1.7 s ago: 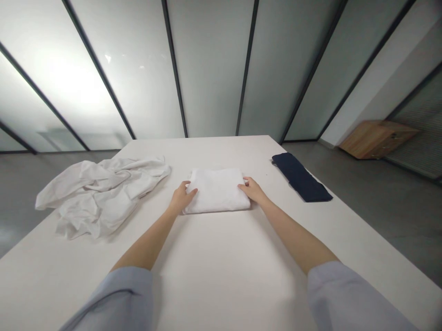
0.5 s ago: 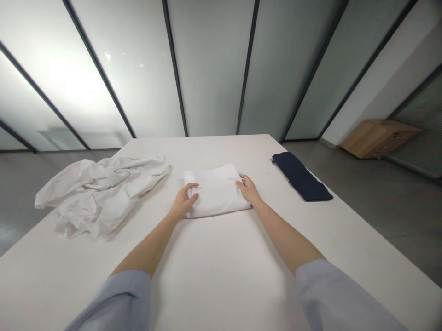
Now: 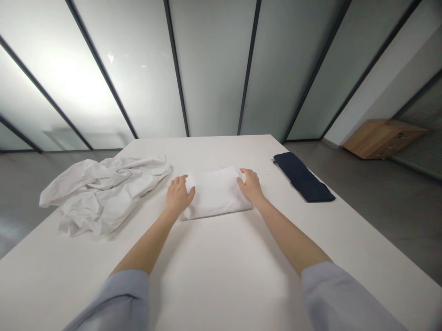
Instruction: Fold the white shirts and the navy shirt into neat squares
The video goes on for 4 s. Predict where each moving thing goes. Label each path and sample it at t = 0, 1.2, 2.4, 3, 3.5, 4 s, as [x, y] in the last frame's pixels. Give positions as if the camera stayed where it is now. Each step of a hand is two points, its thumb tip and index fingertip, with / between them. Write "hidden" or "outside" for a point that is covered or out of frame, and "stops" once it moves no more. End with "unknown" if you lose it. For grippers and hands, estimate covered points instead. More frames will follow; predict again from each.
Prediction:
folded white shirt: [216, 193] [218, 197] [217, 189] [216, 185] [218, 181] [219, 187]
left hand: [195, 188]/[191, 178] [215, 188]/[208, 178] [219, 210]/[218, 199] [205, 204]/[210, 195] [191, 198]/[198, 188] [197, 200]/[202, 190]
right hand: [237, 179]/[236, 170] [223, 185]/[225, 177] [228, 207]/[228, 198] [242, 199]/[233, 190] [247, 195]/[239, 185] [248, 199]/[237, 190]

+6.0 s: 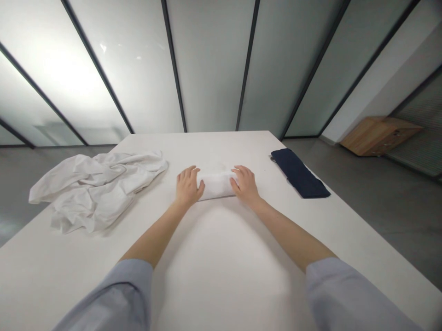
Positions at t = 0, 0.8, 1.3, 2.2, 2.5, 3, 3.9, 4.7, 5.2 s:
folded white shirt: [217, 186] [219, 186] [219, 186] [219, 188] [219, 187] [301, 161] [298, 163] [302, 169] [302, 169]
left hand: [202, 180]/[199, 170] [205, 187]/[197, 178] [202, 187]/[195, 178] [203, 188]/[194, 177] [196, 180]/[189, 174] stops
right hand: [230, 179]/[229, 170] [233, 180]/[233, 173] [235, 180]/[239, 177] [233, 184]/[230, 183] [240, 187]/[233, 182] [321, 154]/[317, 149] [311, 174]/[315, 174] [322, 179]/[340, 174] [294, 175]/[304, 173]

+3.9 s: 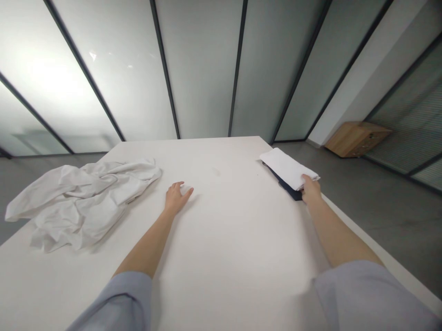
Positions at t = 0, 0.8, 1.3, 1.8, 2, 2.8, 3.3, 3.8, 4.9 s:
white button-up shirt: [90, 188] [90, 188] [90, 188] [90, 188] [90, 188] [90, 188] [90, 188] [93, 190] [222, 178]
left hand: [191, 189]/[184, 184] [190, 190]/[184, 184] [188, 191]/[184, 184] [189, 192]/[187, 187] [190, 193]/[189, 189] [190, 196]/[190, 191] [190, 195]/[189, 191] [130, 180]/[135, 173] [195, 182]/[195, 170]
right hand: [301, 178]/[304, 177] [310, 182]/[326, 176] [285, 178]/[294, 176] [237, 185]/[237, 178] [230, 190]/[229, 185] stops

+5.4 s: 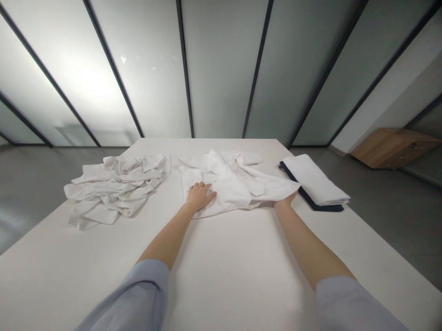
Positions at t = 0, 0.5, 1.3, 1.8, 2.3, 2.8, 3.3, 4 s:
white button-up shirt: [231, 183] [234, 185] [230, 183] [226, 205] [227, 209] [231, 212] stops
left hand: [215, 193]/[211, 187] [218, 195]/[207, 189] [209, 188]/[207, 182] [217, 196]/[208, 189] [223, 200]/[211, 192] [217, 211]/[212, 187] [216, 204]/[213, 188] [216, 199]/[216, 194]
right hand: [291, 180]/[278, 173] [318, 180]/[314, 176] [247, 194]/[257, 194] [218, 246]/[218, 236] [247, 190]/[247, 184] [251, 206]/[256, 200] [263, 192]/[260, 196] [269, 188]/[268, 193]

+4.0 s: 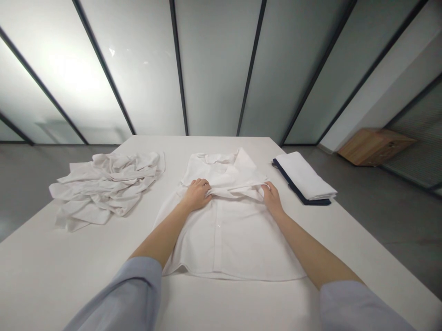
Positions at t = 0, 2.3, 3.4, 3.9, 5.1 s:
white button-up shirt: [227, 211] [222, 215] [222, 229] [221, 231] [219, 233]
left hand: [211, 196]/[211, 192] [135, 170]/[125, 167] [206, 192]/[195, 190] [211, 190]/[202, 179] [201, 175]/[201, 177]
right hand: [262, 185]/[261, 189] [309, 163]/[310, 159] [233, 197]/[238, 191] [230, 190]/[234, 181] [228, 179]/[227, 179]

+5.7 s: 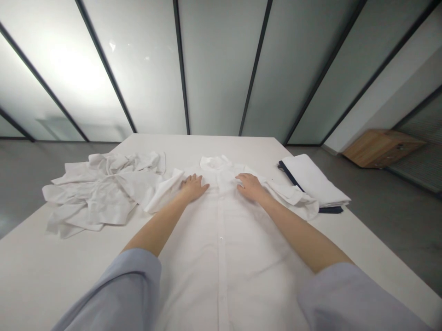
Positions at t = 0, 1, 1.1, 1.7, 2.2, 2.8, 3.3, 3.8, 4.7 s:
white button-up shirt: [223, 237] [220, 239] [218, 238] [217, 236] [218, 237] [218, 237] [218, 242] stops
right hand: [240, 185]/[236, 177] [264, 183]/[267, 179] [269, 179]/[268, 176] [288, 183]/[286, 184] [277, 182]/[279, 186] [324, 133]/[312, 135] [247, 163]/[239, 166] [274, 186]/[279, 186] [271, 164]/[269, 167]

